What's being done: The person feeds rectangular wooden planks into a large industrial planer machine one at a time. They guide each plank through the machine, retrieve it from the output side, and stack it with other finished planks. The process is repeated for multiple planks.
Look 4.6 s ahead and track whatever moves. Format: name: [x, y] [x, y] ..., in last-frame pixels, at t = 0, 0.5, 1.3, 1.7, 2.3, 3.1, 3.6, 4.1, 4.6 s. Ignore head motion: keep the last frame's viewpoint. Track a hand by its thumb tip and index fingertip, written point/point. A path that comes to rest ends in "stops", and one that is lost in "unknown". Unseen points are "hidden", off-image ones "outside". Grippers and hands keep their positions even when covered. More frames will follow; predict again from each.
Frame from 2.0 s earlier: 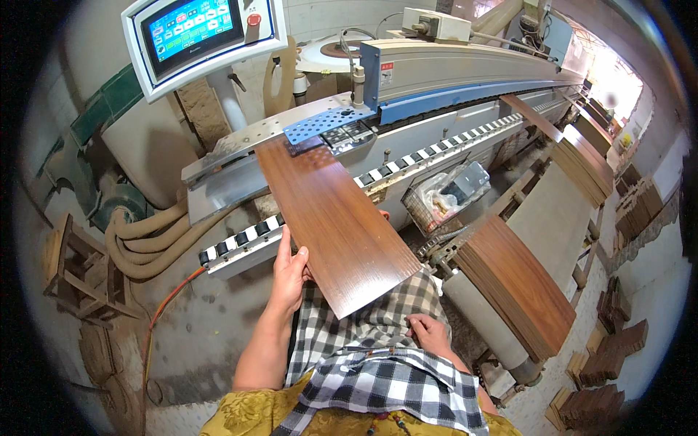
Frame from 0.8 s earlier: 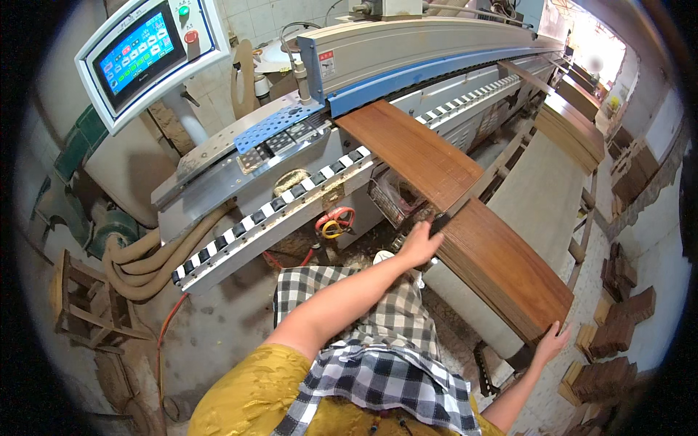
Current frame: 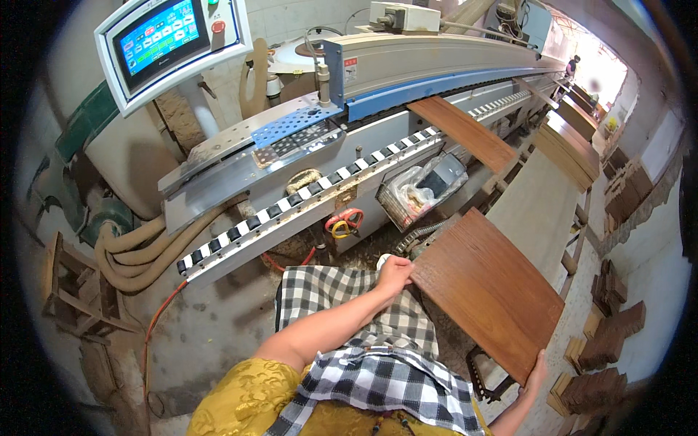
brown wooden plank: [489, 292] [365, 238] [266, 231] [277, 225] [359, 193] [462, 126] stops
brown wooden plank: hidden [507, 273] [507, 273] [507, 273] [507, 273] [509, 271] [491, 291] [397, 248] [274, 236]
left hand: [413, 264]/[409, 262] [329, 229]/[321, 228] [269, 258]/[254, 236] [275, 254]/[258, 231] [337, 215]/[317, 197] [451, 246]/[442, 228] [425, 266]/[417, 261] [343, 231]/[334, 223] [278, 254]/[267, 237]
right hand: [543, 351]/[534, 353] [472, 290]/[464, 288] [385, 300]/[376, 301] [401, 320]/[397, 317] [408, 318]/[402, 316] [546, 332]/[553, 334] [549, 361]/[537, 366] [502, 308]/[495, 303] [372, 295]/[360, 307]

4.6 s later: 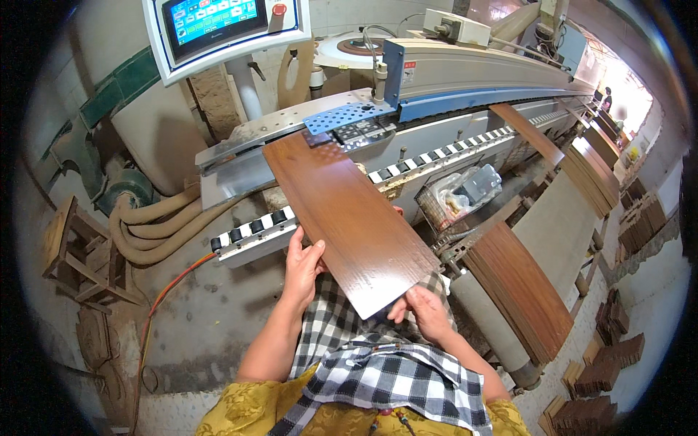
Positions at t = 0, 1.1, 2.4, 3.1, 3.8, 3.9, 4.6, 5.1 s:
brown wooden plank: [347, 220] [390, 205] [556, 124] stops
brown wooden plank: [525, 284] [525, 284] [528, 279] [493, 301] [357, 226] [343, 223] [338, 217] [383, 205]
left hand: [322, 242]/[310, 224] [332, 230]/[317, 209] [477, 263]/[467, 243] [427, 261]/[418, 257] [330, 231]/[326, 220] [320, 237]/[315, 223] [303, 243]/[288, 221] [337, 227]/[321, 205]
right hand: [411, 291]/[397, 302] [422, 321]/[417, 320] [554, 346]/[560, 347] [543, 357]/[536, 355] [436, 290]/[422, 298] [418, 292]/[405, 302] [424, 314]/[415, 315] [429, 316]/[421, 315]

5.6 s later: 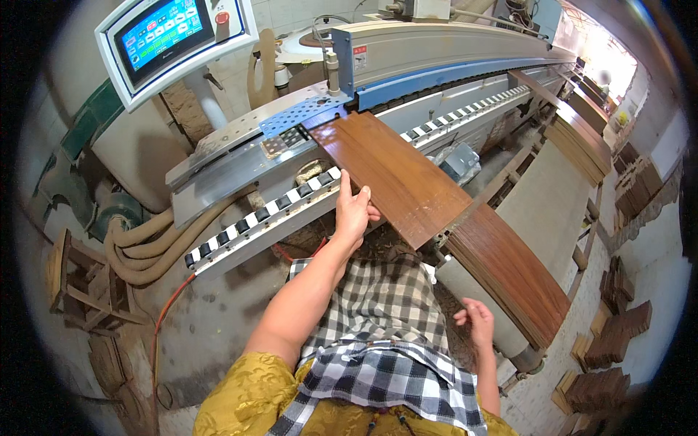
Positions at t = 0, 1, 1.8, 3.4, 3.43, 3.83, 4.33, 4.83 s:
brown wooden plank: [393, 174] [526, 90] stops
brown wooden plank: [515, 267] [514, 271] [434, 258] [303, 217] [309, 215] [373, 185] [475, 128] [475, 128]
left hand: [367, 189]/[344, 173] [457, 252]/[451, 228] [360, 230]/[351, 224] [296, 233]/[282, 212] [300, 230]/[285, 210] [352, 199]/[333, 183] [417, 193]/[403, 180] [454, 256]/[446, 232]
right hand: [471, 304]/[463, 301] [550, 337]/[554, 336] [528, 319]/[518, 315] [411, 308]/[406, 318] [411, 308]/[406, 318] [420, 307]/[412, 314] [534, 315]/[531, 312] [549, 335]/[553, 337]

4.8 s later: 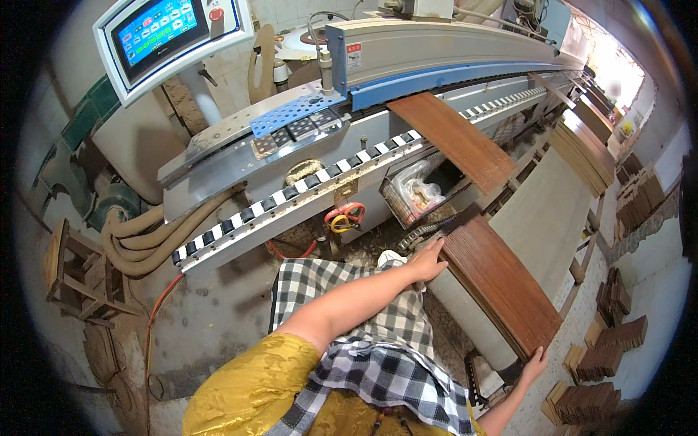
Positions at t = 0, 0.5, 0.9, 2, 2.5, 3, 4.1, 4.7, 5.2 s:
brown wooden plank: [504, 281] [477, 305] [361, 250] [229, 241] [270, 227] [375, 184] [479, 127] stops
brown wooden plank: hidden hidden [502, 287] [502, 287] [502, 287] [502, 287] [488, 298] [406, 257] [295, 230]
left hand: [446, 264]/[439, 238] [404, 269]/[407, 273] [324, 227]/[320, 225] [260, 251]/[248, 229] [292, 231]/[279, 209] [361, 191]/[342, 174] [425, 267]/[422, 258] [336, 230]/[332, 219] [284, 243]/[285, 231]
right hand: [541, 348]/[545, 350] [531, 366]/[523, 363] [486, 307]/[476, 303] [397, 317]/[390, 321] [399, 321]/[392, 322] [456, 315]/[447, 314] [538, 366]/[529, 368] [506, 321]/[496, 318] [382, 297]/[369, 311]

